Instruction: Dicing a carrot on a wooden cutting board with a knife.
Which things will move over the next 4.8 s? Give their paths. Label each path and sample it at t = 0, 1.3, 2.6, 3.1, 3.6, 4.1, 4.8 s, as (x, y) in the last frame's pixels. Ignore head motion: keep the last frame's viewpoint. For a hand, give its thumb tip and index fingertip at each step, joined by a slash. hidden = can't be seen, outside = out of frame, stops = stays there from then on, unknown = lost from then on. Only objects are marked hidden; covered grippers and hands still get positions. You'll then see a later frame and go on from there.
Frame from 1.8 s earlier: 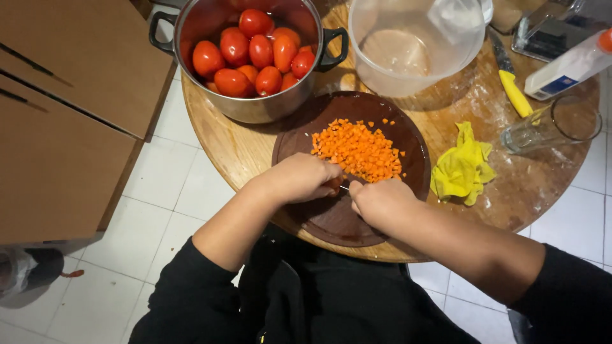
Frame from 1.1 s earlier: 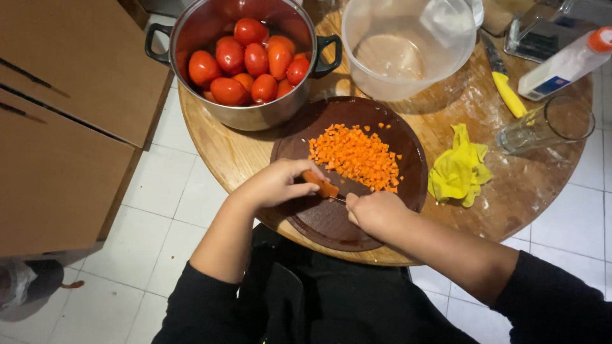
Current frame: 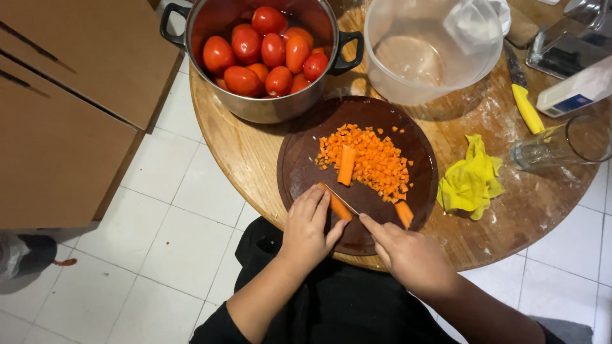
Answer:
small kitchen knife: (351, 208) (350, 211) (372, 237) (348, 214) (347, 214) (364, 230) (343, 216)
left hand: (344, 221)/(327, 191) (344, 222)/(324, 192) (345, 221)/(328, 198) (344, 223)/(329, 198) (343, 220)/(329, 199) (342, 221)/(328, 201) (329, 210)/(328, 201)
right hand: (375, 245)/(362, 215) (372, 253)/(359, 217) (404, 281)/(384, 245) (366, 251)/(354, 215) (369, 250)/(358, 219) (395, 279)/(378, 240) (362, 250)/(350, 217)

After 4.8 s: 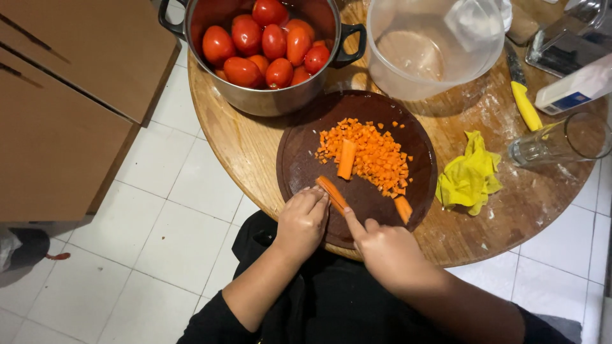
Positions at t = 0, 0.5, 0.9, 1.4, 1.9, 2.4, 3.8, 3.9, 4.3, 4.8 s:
small kitchen knife: (341, 209) (352, 219) (380, 223) (377, 206) (371, 209) (368, 203) (357, 201) (357, 202) (351, 194) (346, 193)
long carrot piece: (333, 194) (337, 195) (342, 205) (346, 202) (347, 198) (349, 199) (345, 196) stops
left hand: (328, 203)/(327, 194) (331, 203)/(328, 199) (330, 203)/(336, 192) (337, 215)/(332, 205) (338, 211)/(347, 193) (338, 211)/(347, 192) (341, 208)/(338, 194) stops
right hand: (360, 243)/(348, 210) (373, 261)/(361, 225) (418, 269)/(398, 234) (398, 253)/(390, 218) (393, 255)/(384, 222) (384, 245)/(378, 213) (378, 241)/(368, 210) (379, 244)/(369, 213) (371, 232)/(361, 203) (366, 230)/(355, 202)

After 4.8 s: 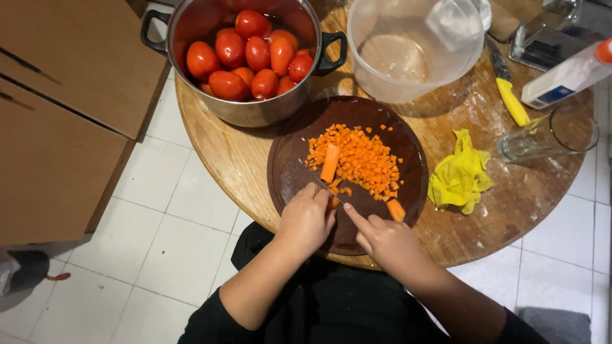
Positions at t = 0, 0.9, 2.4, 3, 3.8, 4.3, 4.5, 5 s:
small kitchen knife: (338, 199) (339, 198) (339, 210) (337, 213) (336, 215) (333, 208) (337, 216) (329, 215)
long carrot piece: (333, 203) (331, 203) (328, 207) (326, 209) (325, 211) (325, 213) stops
left hand: (332, 214)/(328, 197) (335, 213)/(323, 201) (327, 217)/(319, 207) (327, 218)/(318, 208) (328, 217)/(316, 213) (328, 218)/(316, 212) (331, 224)/(315, 212) (323, 220)/(315, 217)
right hand: (359, 234)/(347, 207) (362, 234)/(349, 205) (363, 245)/(349, 217) (360, 248)/(346, 220) (361, 253)/(346, 223) (358, 243)/(343, 217) (362, 250)/(347, 222) (354, 252)/(338, 222)

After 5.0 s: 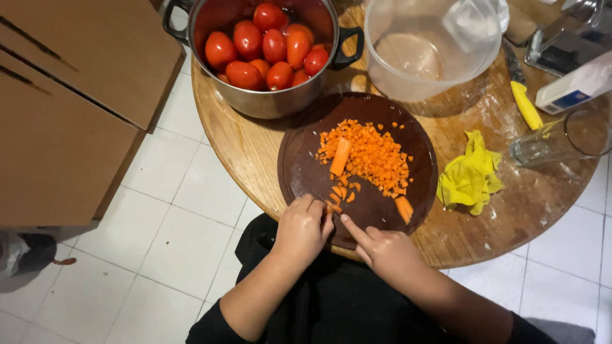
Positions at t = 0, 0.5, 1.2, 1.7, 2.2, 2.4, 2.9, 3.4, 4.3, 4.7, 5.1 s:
small kitchen knife: (336, 211) (336, 215) (335, 210) (333, 215) (374, 199) (367, 206) (366, 190) (372, 191) (368, 203) (370, 203) (380, 210)
thick flat-cut carrot piece: (340, 157) (340, 157) (340, 157) (340, 157) (343, 160) (346, 157) (338, 150) (331, 207) (328, 208) (332, 209) (326, 204)
left hand: (329, 214)/(322, 211) (329, 216)/(321, 211) (326, 217)/(318, 212) (323, 214)/(317, 212) (340, 179)/(332, 172) (355, 167)/(336, 143) (342, 160)/(334, 138) (321, 213)/(332, 193) (315, 208)/(322, 199) (322, 210)/(325, 201) (320, 209)/(322, 198)
right hand: (358, 249)/(344, 218) (360, 253)/(347, 221) (357, 246)/(345, 216) (355, 249)/(343, 218) (394, 236)/(384, 207) (389, 248)/(380, 217) (384, 225)/(376, 198) (390, 227)/(383, 199) (386, 235)/(377, 208) (387, 235)/(379, 208) (394, 234)/(396, 221)

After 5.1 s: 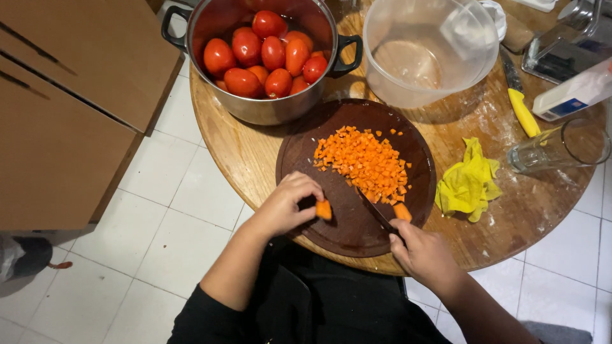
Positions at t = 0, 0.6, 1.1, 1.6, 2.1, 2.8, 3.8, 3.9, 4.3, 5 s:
small kitchen knife: (377, 214) (351, 220) (340, 210) (335, 210) (331, 213) (330, 211) (357, 212) (354, 207) (342, 204) (333, 205)
left hand: (317, 213)/(320, 202) (315, 215)/(320, 201) (318, 218)/(320, 210) (319, 217)/(322, 212) (319, 218)/(323, 210) (317, 217)/(324, 208) (332, 213)/(324, 181) (333, 212)/(324, 181) (329, 217)/(319, 201) (325, 216)/(321, 206)
right hand: (391, 238)/(393, 224) (365, 238)/(377, 233) (352, 226)/(362, 221) (349, 226)/(356, 221) (342, 228)/(347, 221) (340, 228)/(347, 220) (373, 236)/(371, 217) (373, 234)/(368, 213) (366, 240)/(355, 211) (353, 240)/(343, 212)

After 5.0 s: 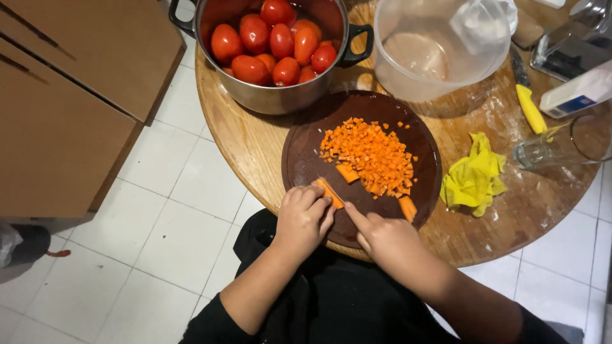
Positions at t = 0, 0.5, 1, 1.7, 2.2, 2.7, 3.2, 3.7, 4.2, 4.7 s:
small kitchen knife: (339, 199) (345, 207) (344, 208) (331, 201) (359, 225) (372, 215) (358, 197) (348, 187) (348, 196) (349, 199)
left hand: (332, 210)/(328, 200) (333, 210)/(327, 198) (334, 209)/(328, 199) (332, 209)/(327, 201) (335, 212)/(327, 203) (328, 206)/(325, 199) (334, 203)/(333, 192) (335, 200)/(335, 185) stops
right hand: (359, 234)/(350, 206) (366, 245)/(355, 215) (363, 248)/(354, 216) (351, 232)/(340, 205) (395, 271)/(375, 236) (400, 260)/(387, 224) (380, 237)/(367, 207) (365, 223)/(357, 195) (366, 233)/(357, 205) (367, 236)/(357, 208)

